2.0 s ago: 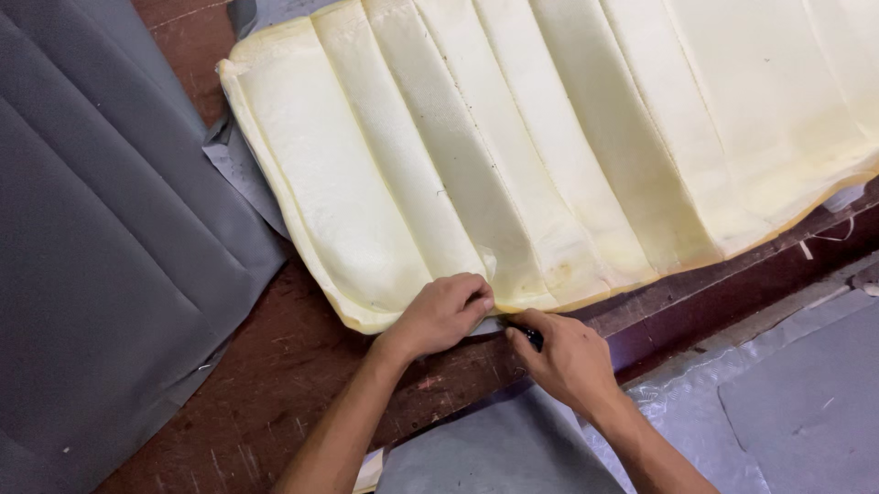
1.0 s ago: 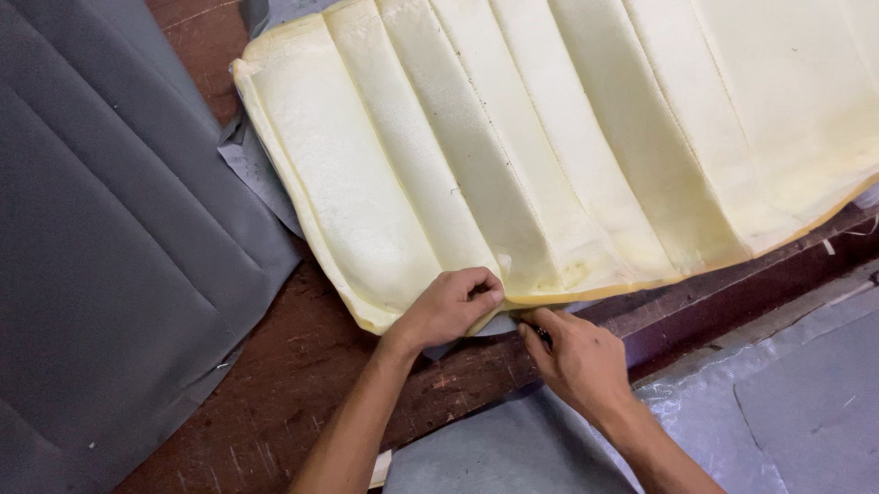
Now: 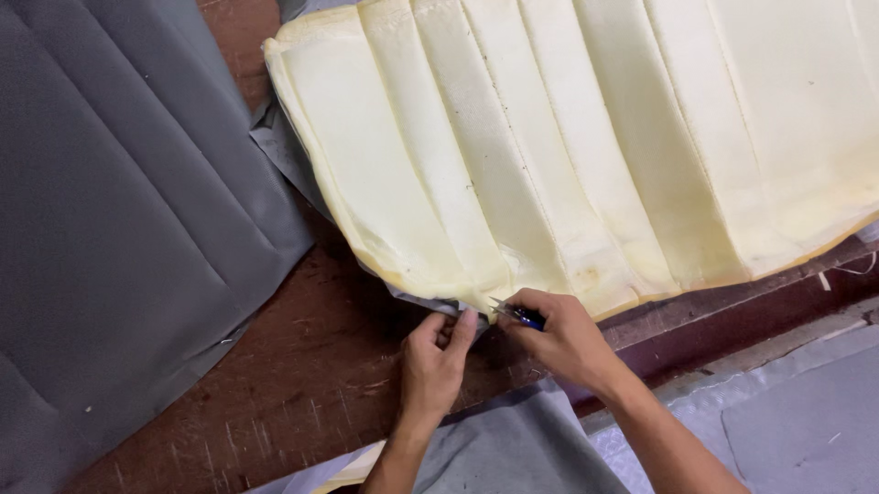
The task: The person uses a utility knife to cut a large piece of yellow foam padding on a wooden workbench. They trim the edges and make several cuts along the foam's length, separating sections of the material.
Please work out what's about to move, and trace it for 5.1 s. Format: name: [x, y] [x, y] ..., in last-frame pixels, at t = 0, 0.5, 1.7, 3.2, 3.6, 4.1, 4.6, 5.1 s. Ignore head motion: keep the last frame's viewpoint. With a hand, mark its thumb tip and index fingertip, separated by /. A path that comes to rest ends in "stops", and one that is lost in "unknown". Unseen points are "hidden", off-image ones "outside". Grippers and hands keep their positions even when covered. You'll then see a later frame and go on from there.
yellow ribbed foam padding: [584, 144] [598, 150] [613, 155] [644, 149] [638, 157] [624, 157] [609, 156] [606, 155]
small dark blue thread snips: [519, 314] [516, 309] [510, 321] [511, 340] [536, 331] [509, 340] [524, 324] [523, 325]
left hand: [473, 310]/[470, 326] [467, 312]/[469, 302] [486, 285]/[475, 284] [509, 273]/[497, 274] [499, 302]/[494, 296] [500, 295]/[491, 297] [498, 301]/[488, 304] [498, 304]/[486, 308]
right hand: [505, 323]/[503, 315] [496, 312]/[495, 307] [509, 313]/[506, 326] [502, 346]/[506, 322] [526, 341]/[541, 314] [527, 348]/[515, 324] [519, 320]/[520, 325] [510, 321]/[515, 329]

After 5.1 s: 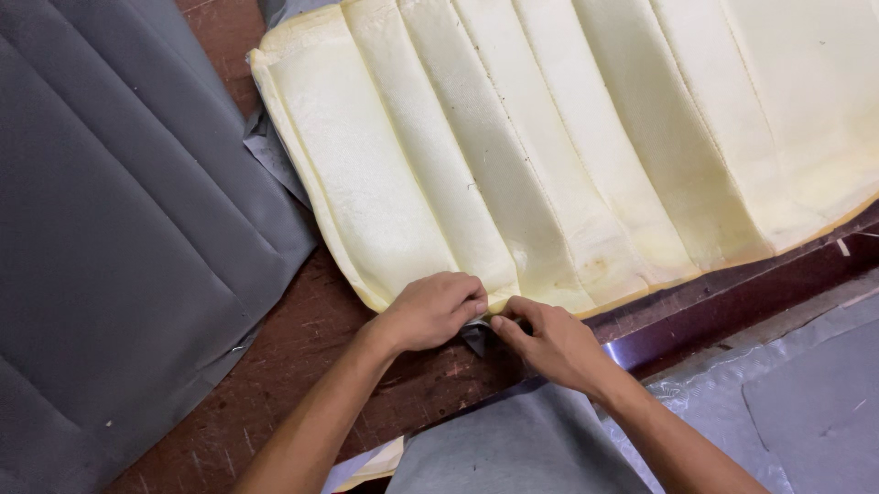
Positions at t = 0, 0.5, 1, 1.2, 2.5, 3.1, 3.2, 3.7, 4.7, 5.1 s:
yellow ribbed foam padding: [574, 144] [578, 146] [578, 152] [568, 150] [579, 152] [575, 148] [575, 148] [578, 145] [587, 131] [599, 157]
small dark blue thread snips: [508, 324] [507, 324] [505, 345] [523, 353] [521, 334] [524, 321] [522, 319] [521, 316] [520, 314] [549, 338]
left hand: [482, 304]/[472, 309] [482, 296]/[476, 300] [482, 297]/[476, 302] [506, 334]/[492, 306] [497, 297]/[496, 287] [498, 300]/[497, 289] [498, 300]/[496, 289] [499, 283]/[493, 283] [487, 270]/[488, 271] [539, 317]/[528, 273]
right hand: [494, 321]/[502, 328] [492, 320]/[500, 323] [507, 353]/[513, 324] [519, 363]/[522, 320] [518, 342]/[524, 316] [510, 322]/[524, 308] [510, 320]/[520, 308] [512, 318]/[521, 311] [513, 319]/[526, 302] [540, 350]/[553, 324]

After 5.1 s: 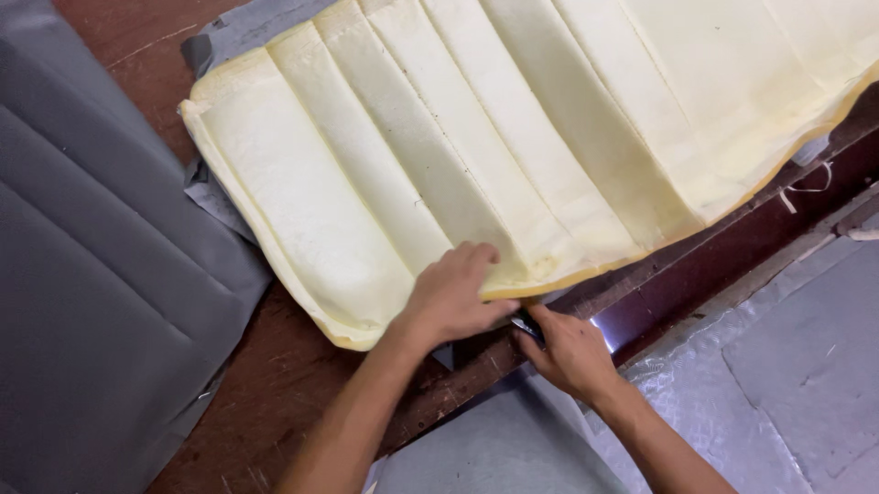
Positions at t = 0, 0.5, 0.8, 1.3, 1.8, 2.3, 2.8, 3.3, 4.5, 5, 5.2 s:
yellow ribbed foam padding: [543, 141] [523, 110] [518, 110] [523, 112] [525, 110] [531, 109] [539, 111] [538, 107] [524, 113] [513, 97] [516, 101]
small dark blue thread snips: [525, 325] [534, 325] [505, 290] [484, 297] [481, 290] [488, 297] [483, 290] [515, 299] hidden hidden [560, 215]
left hand: [509, 305]/[494, 263] [450, 237]/[443, 239] [456, 239]/[450, 244] [446, 231]/[446, 232] [448, 231]/[447, 232] [446, 231]/[446, 231] [450, 232]/[449, 233] [454, 254]/[449, 257] [261, 298]/[265, 276] [525, 286]/[585, 235] [527, 165]/[566, 120]
right hand: [517, 337]/[527, 310] [520, 339]/[522, 288] [506, 303]/[502, 289] [477, 310]/[484, 280] [475, 298]/[481, 273] [475, 295]/[480, 273] [473, 291]/[479, 270] [498, 297]/[508, 271] [563, 224]/[557, 214] [557, 223]/[554, 213] [557, 223]/[552, 200]

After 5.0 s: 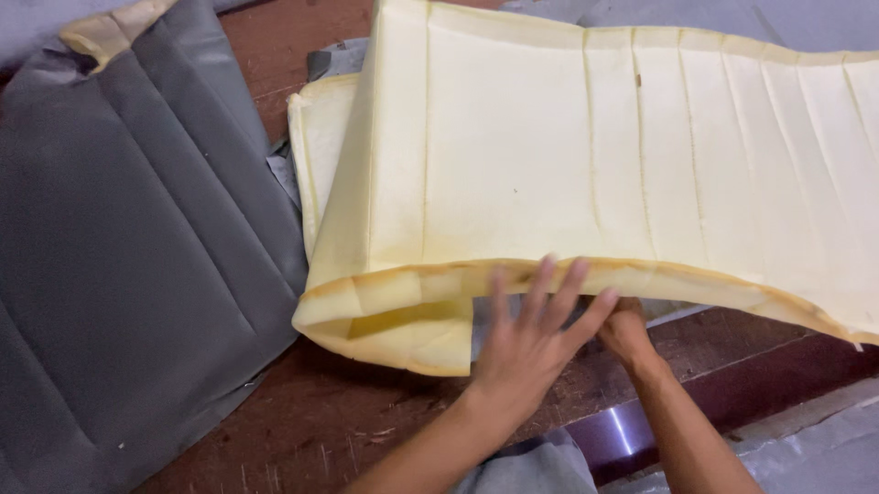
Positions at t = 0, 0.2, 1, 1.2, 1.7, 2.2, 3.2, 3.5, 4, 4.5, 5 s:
yellow ribbed foam padding: [563, 178] [562, 178] [176, 287] [176, 287] [213, 269] [242, 271] [238, 267] [248, 268] [245, 270] [246, 269] [239, 268]
small dark blue thread snips: hidden [590, 286] [552, 295] [507, 284] [487, 299] [475, 352] [452, 360] [451, 361] [447, 362] [451, 359] [446, 345]
left hand: [544, 336]/[604, 292] [562, 228]/[602, 197] unknown
right hand: [587, 296]/[585, 286] [586, 293]/[584, 272] [547, 297]/[543, 275] [498, 285]/[500, 262] [484, 315]/[493, 279] [473, 367]/[488, 329] [444, 369]/[461, 335] [443, 366]/[459, 339] [442, 362]/[456, 339] [442, 362]/[457, 337] [435, 348]/[455, 324]

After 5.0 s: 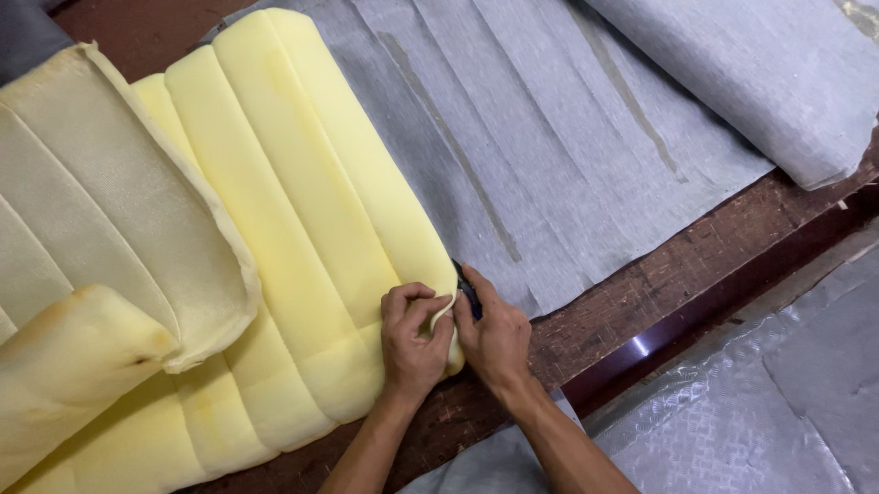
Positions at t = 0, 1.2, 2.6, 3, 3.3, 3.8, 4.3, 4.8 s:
yellow ribbed foam padding: [220, 274] [221, 277] [224, 267] [213, 268] [211, 271] [205, 269] [196, 264] [192, 264]
small dark blue thread snips: [466, 288] [480, 299] [451, 264] [448, 267] [442, 261] [434, 238] [435, 248] [431, 247]
left hand: [446, 316]/[449, 300] [444, 296]/[443, 270] [439, 310]/[445, 286] [415, 300]/[414, 275] [424, 306]/[425, 281] [430, 310]/[431, 285] [406, 264]/[409, 252] [401, 274]/[406, 262]
right hand: [455, 295]/[469, 264] [477, 322]/[492, 271] [453, 298]/[465, 255] [446, 303]/[462, 256] [445, 297]/[458, 255] [447, 283]/[452, 235] [439, 276]/[447, 231] [434, 275]/[442, 228]

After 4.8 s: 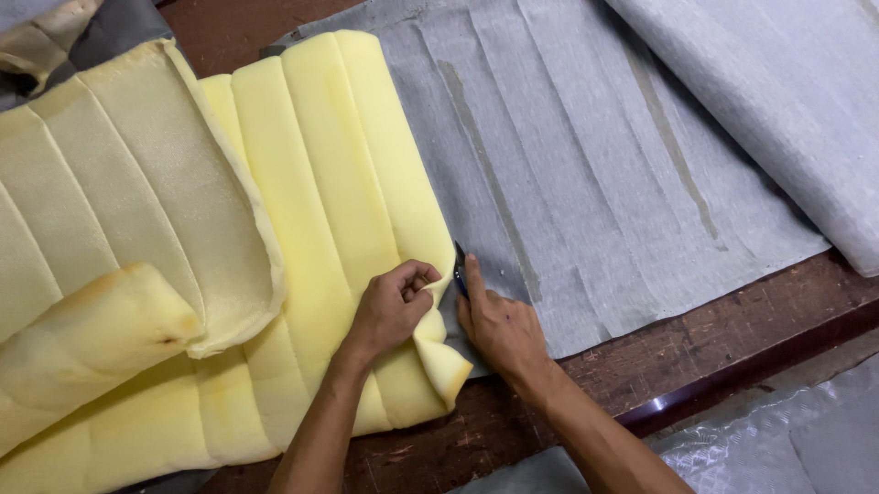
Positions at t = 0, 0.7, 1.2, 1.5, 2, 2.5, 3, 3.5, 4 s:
small dark blue thread snips: [460, 272] [461, 266] [490, 275] [469, 269] [473, 274] [469, 268] [465, 260] [461, 261] [470, 266]
left hand: [428, 294]/[435, 283] [417, 287]/[431, 264] [455, 263]/[435, 256] [440, 260]/[435, 258] [442, 255]/[436, 254] [443, 256]/[436, 254] [444, 255]/[439, 255] [444, 254]/[438, 254] [434, 258]/[431, 256]
right hand: [460, 300]/[474, 254] [463, 294]/[476, 250] [505, 287]/[489, 286] [481, 286]/[480, 256] [472, 291]/[483, 255] [470, 284]/[479, 249] [456, 271]/[472, 237] [456, 267]/[467, 236] [465, 271]/[472, 243]

